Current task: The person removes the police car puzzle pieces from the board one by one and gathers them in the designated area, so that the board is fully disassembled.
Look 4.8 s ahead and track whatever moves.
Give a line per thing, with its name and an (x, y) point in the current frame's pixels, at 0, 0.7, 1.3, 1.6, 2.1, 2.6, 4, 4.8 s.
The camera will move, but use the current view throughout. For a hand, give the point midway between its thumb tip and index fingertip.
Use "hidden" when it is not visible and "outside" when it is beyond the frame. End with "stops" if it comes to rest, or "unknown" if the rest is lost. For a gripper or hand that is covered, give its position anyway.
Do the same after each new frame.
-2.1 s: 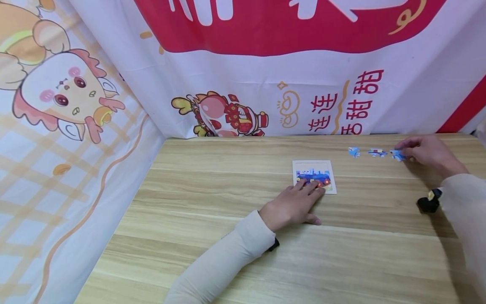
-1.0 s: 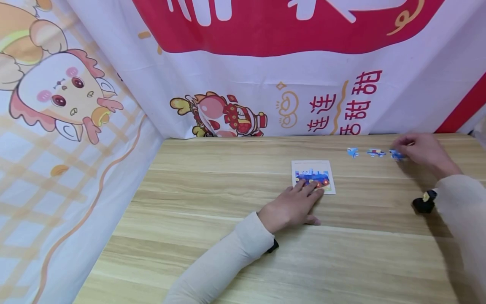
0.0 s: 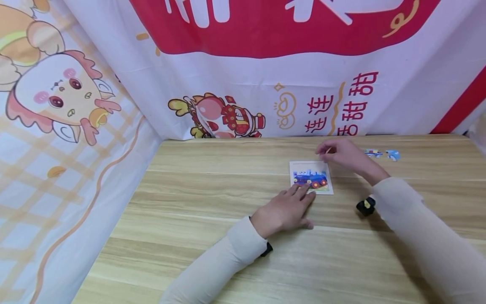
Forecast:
right hand: (314, 155) (294, 167) stops

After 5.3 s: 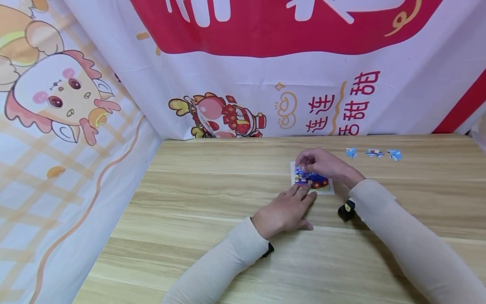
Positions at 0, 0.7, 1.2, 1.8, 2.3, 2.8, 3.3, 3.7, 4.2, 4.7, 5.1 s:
blue and purple puzzle piece: (301, 172) (335, 165) (352, 166) (355, 166) stops
right hand: (296, 167) (328, 159) (345, 161) (348, 161) (348, 161) (350, 161) (350, 161) (351, 163) (351, 163) (343, 160) (325, 162)

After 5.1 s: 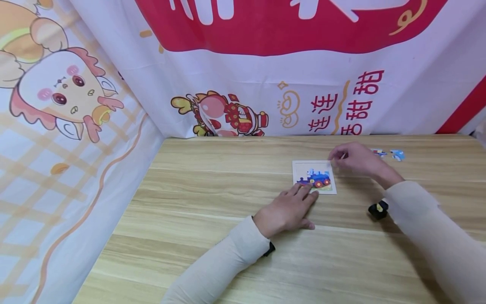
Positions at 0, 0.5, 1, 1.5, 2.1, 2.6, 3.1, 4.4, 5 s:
blue and white puzzle piece: (314, 176) (314, 176) (313, 175) (313, 175) (313, 175) (313, 175) (313, 174) (313, 172) (325, 168)
right hand: (327, 162) (311, 166) (308, 169) (308, 171) (308, 172) (309, 171) (308, 171) (308, 166) (320, 161)

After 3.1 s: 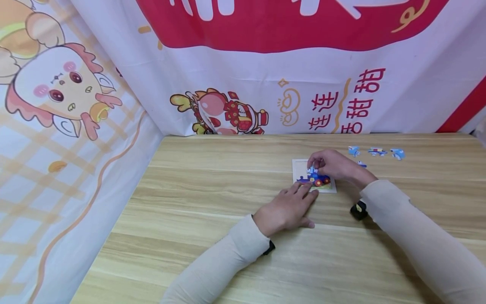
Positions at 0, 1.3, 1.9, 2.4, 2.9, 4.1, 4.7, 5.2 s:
blue and white puzzle piece: (314, 173) (313, 171) (325, 167) (351, 164) (373, 164) (382, 167) stops
right hand: (308, 170) (308, 165) (320, 160) (344, 157) (368, 157) (377, 160) (377, 160) (370, 159)

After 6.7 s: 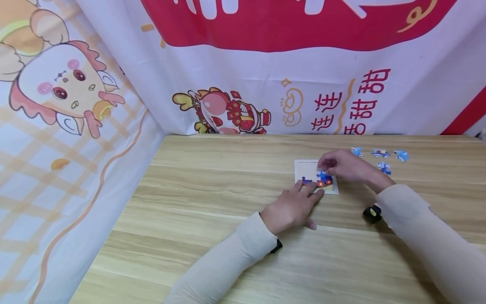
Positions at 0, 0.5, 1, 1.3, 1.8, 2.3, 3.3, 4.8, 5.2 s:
bright blue puzzle piece: (324, 176) (324, 176) (325, 175) (324, 176) (325, 175) (325, 175) (332, 170) (407, 170) (407, 170)
right hand: (317, 170) (316, 170) (316, 168) (316, 170) (318, 170) (318, 171) (327, 164) (405, 164) (404, 164)

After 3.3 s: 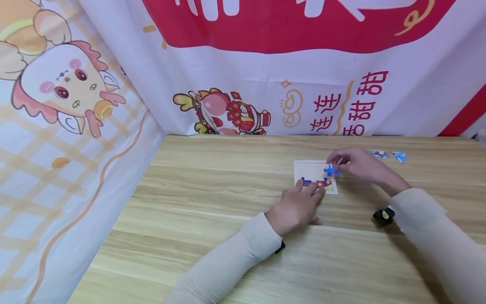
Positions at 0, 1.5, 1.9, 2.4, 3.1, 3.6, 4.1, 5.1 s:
bright blue puzzle piece: (331, 171) (405, 171) stops
right hand: (326, 165) (403, 165) (402, 165) (403, 166) (372, 160) (327, 165) (303, 173) (296, 174)

